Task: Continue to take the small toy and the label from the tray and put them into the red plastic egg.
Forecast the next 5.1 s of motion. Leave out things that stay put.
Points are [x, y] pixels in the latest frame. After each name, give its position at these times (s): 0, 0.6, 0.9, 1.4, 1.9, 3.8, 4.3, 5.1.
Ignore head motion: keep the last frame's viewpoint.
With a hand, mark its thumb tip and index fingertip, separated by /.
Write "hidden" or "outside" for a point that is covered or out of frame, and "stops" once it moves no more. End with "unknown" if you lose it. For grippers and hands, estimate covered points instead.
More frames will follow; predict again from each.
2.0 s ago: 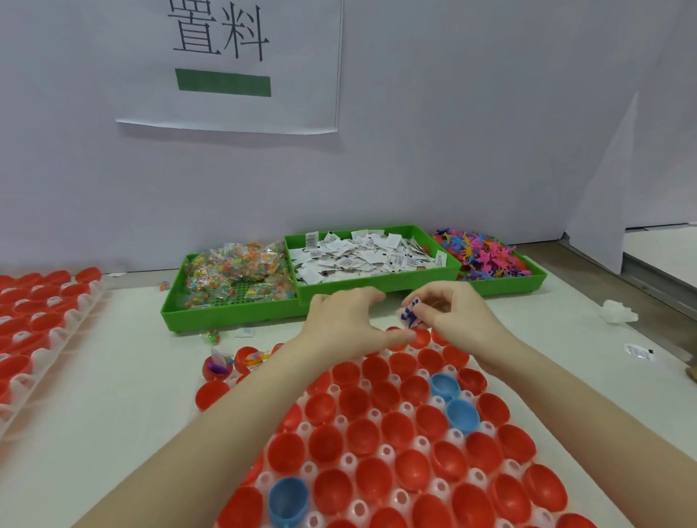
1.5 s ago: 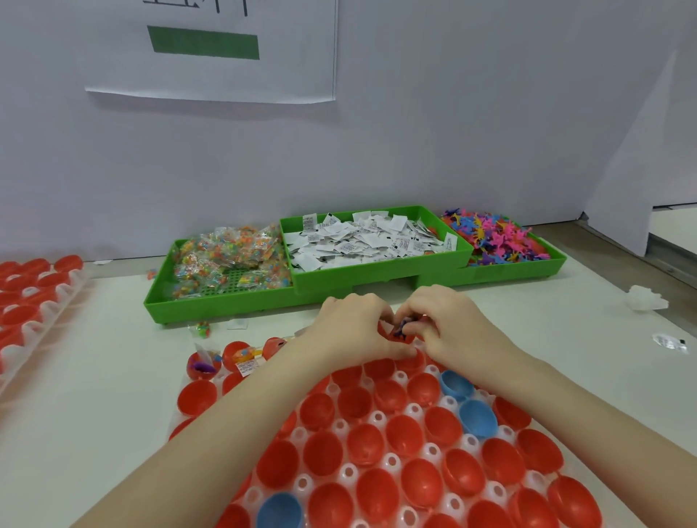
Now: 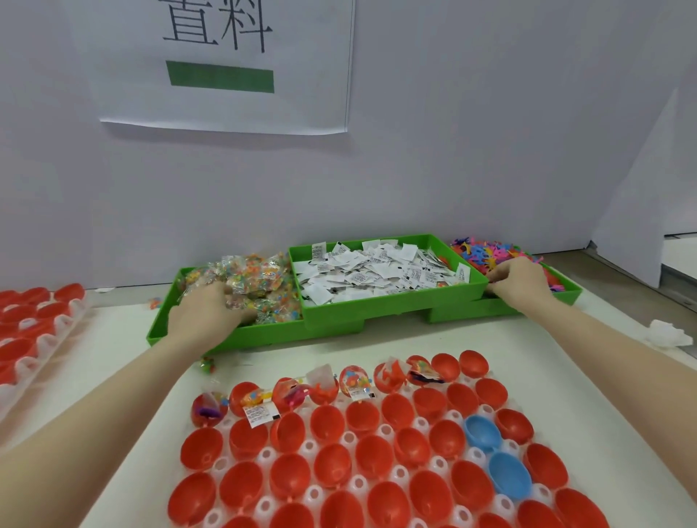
purple plastic toy: hidden hidden [528, 241] hidden hidden [492, 374] [476, 354] [465, 336]
white paper label: hidden hidden hidden hidden [397, 228] [412, 358] [460, 375] [457, 341]
left hand: [260, 307]/[231, 288] [244, 303]/[216, 287] [233, 297]/[217, 319] [220, 308]/[215, 304] [208, 277]/[203, 270] [453, 378]/[406, 314] unknown
right hand: [481, 286]/[482, 278] [495, 275]/[520, 253] [519, 236]/[512, 239] [378, 273]/[382, 265] [398, 225]/[408, 230] [538, 411]/[493, 330] [514, 368]/[477, 331] [475, 338]/[463, 324]

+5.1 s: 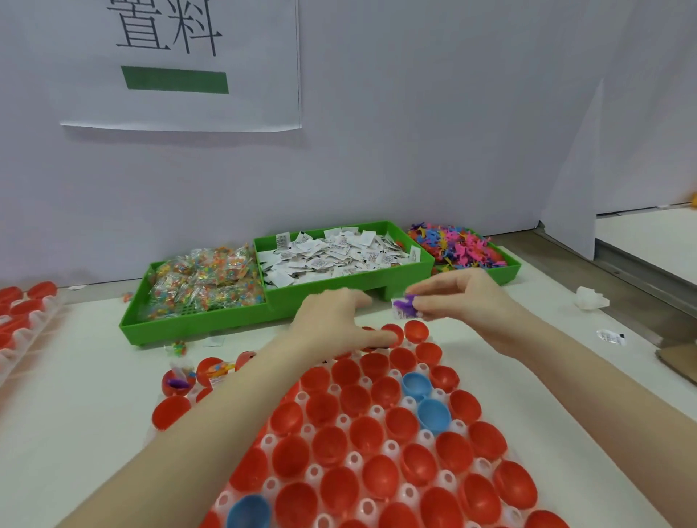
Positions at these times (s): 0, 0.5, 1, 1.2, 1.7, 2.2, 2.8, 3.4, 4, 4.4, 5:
purple plastic toy: [405, 306] [394, 330] hidden hidden hidden hidden hidden hidden hidden hidden hidden
white printed label: hidden hidden hidden hidden hidden hidden hidden hidden [377, 234] [374, 219] [393, 316]
clear packet of colorful beads: hidden hidden hidden hidden hidden hidden hidden [195, 286] [209, 276] [247, 274] [370, 318]
left hand: [399, 333]/[371, 293] [407, 341]/[380, 337] [412, 344]/[381, 331] [409, 327]/[389, 273] [217, 287]/[191, 268] [231, 292]/[205, 258] [218, 289]/[205, 282] [209, 281]/[199, 273] [216, 271]/[213, 258] [256, 270]/[245, 255] [385, 321]/[382, 257]
right hand: [414, 307]/[404, 296] [403, 327]/[389, 328] [382, 333]/[377, 315] [384, 287]/[393, 286] [430, 266]/[452, 226] [435, 264]/[438, 250] [441, 263]/[448, 258] [375, 244]/[379, 242] [369, 235]/[375, 238] [356, 220]/[365, 224] [382, 340]/[376, 310]

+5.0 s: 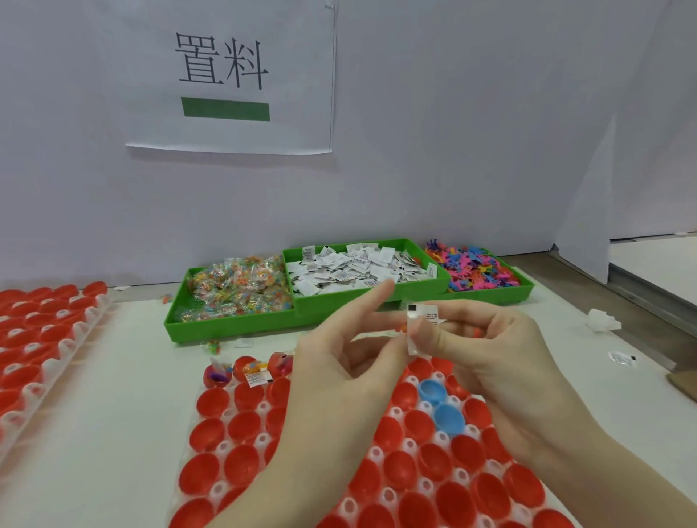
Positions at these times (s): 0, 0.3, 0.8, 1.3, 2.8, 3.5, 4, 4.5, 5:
orange plastic toy: hidden hidden [460, 327] [441, 328] [430, 335] [432, 340] stops
white printed label: [423, 324] [421, 328] [401, 343] [423, 332] hidden hidden hidden hidden hidden
left hand: [415, 329]/[415, 273] [444, 350]/[449, 326] [401, 330]/[392, 299] [436, 322]/[422, 292] [447, 344]/[417, 343] [454, 346]/[422, 340] [231, 267]/[228, 277] [253, 288]/[234, 290] [213, 285]/[213, 301]
right hand: [415, 343]/[406, 319] [412, 355]/[414, 334] [457, 311]/[436, 270] [430, 326]/[425, 284] [430, 334]/[424, 329] [426, 337]/[427, 329] [483, 274]/[483, 275] [462, 267]/[468, 265] [473, 260]/[462, 255]

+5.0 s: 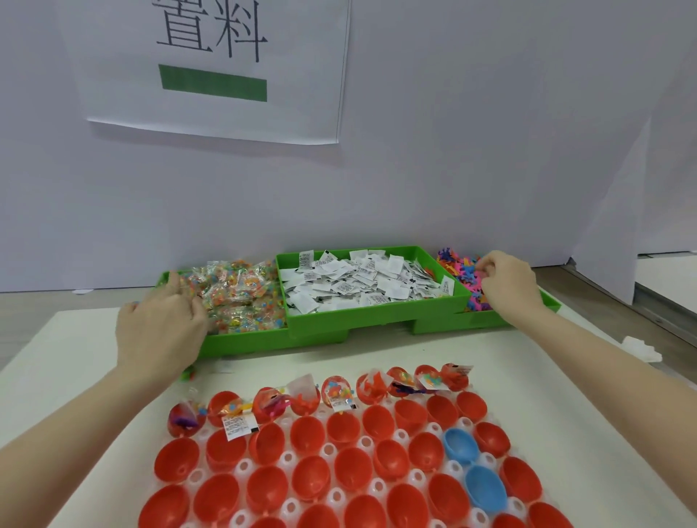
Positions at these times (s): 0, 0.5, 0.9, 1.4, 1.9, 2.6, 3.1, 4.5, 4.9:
pink plastic toy: hidden hidden hidden hidden hidden hidden [286, 487] [153, 395] [208, 425]
clear packet of colorful beads: hidden hidden [177, 297] [175, 347] [115, 448] outside hidden hidden hidden
white printed label: hidden hidden hidden hidden [435, 266] [356, 353] outside hidden [169, 469]
left hand: [189, 295]/[188, 313] [192, 299]/[169, 334] [188, 302]/[200, 303] [195, 372]/[197, 351] [124, 486]/[137, 474] outside outside [42, 465]/[92, 448] [134, 470]/[135, 482]
right hand: [493, 274]/[479, 268] [412, 299]/[414, 303] [411, 289]/[421, 292] [413, 291]/[429, 287] [431, 240]/[437, 253] outside/[140, 514] outside [85, 415]/[70, 370] [174, 432]/[148, 450]

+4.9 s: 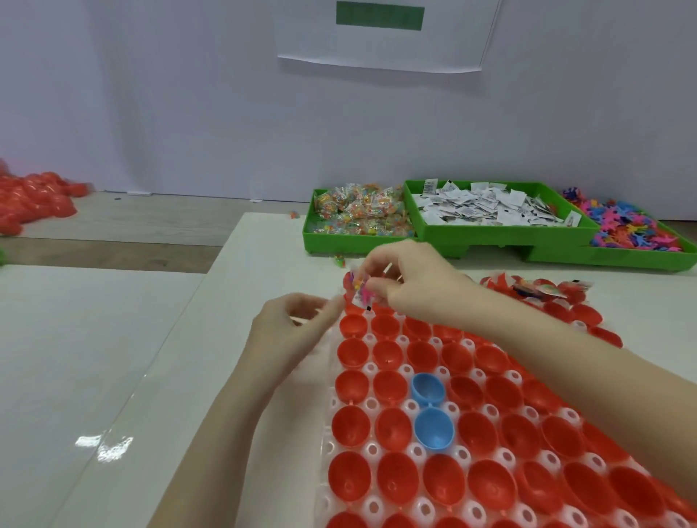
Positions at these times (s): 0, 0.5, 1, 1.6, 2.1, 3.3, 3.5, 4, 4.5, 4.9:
pink plastic toy: [365, 292] [356, 321] [350, 325] [348, 329] [355, 325] stops
clear packet of colorful beads: hidden hidden hidden hidden hidden [367, 196] [351, 189] [341, 224] [354, 287] [357, 298]
left hand: [344, 292]/[338, 303] [365, 337]/[339, 308] [361, 335]/[349, 322] [355, 323]/[352, 317] [286, 249]/[302, 271] [370, 184]/[367, 195] [340, 175]/[347, 184] [335, 213]/[344, 223] [349, 275]/[360, 280] [353, 291]/[365, 290]
right hand: [363, 277]/[349, 284] [355, 315]/[337, 315] [345, 319]/[337, 315] [348, 315]/[324, 297] [627, 174]/[615, 174] [626, 201]/[621, 199] [582, 184]/[565, 185] [494, 221]/[523, 222] [498, 213]/[518, 219] [480, 221]/[485, 213]

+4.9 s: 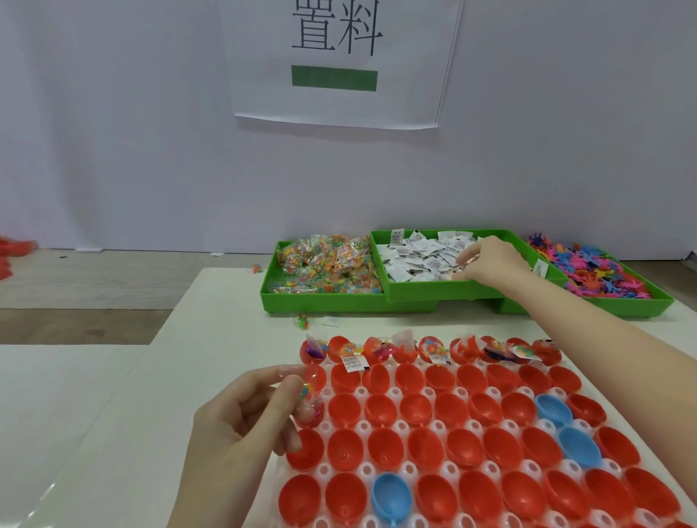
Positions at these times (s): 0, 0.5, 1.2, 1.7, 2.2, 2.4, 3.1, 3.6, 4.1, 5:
clear packet of colorful beads: [304, 389] [308, 388] [320, 399] [330, 411] [331, 423] [327, 416] [315, 394] [307, 381] hidden hidden
white paper label: hidden [460, 240] [358, 409] [358, 414] [363, 420] [363, 433] [299, 380] hidden hidden hidden
blue plastic toy: hidden hidden [423, 373] [418, 361] [384, 431] [376, 448] [314, 389] [315, 387] [348, 403] [343, 406]
left hand: [299, 380]/[313, 378] [309, 384]/[319, 378] [352, 420]/[381, 412] [355, 410]/[369, 408] [359, 429]/[382, 405] [350, 436]/[390, 427] [287, 401]/[295, 387] [297, 388]/[311, 367] [343, 430]/[329, 392] [345, 429]/[342, 397]
right hand: [449, 274]/[453, 265] [462, 225]/[465, 228] [340, 412]/[343, 379] [421, 390]/[387, 340] [376, 449]/[362, 385] [371, 463]/[346, 405] [311, 402]/[289, 343] [309, 378]/[309, 373] [340, 404]/[346, 397] [344, 403]/[333, 401]

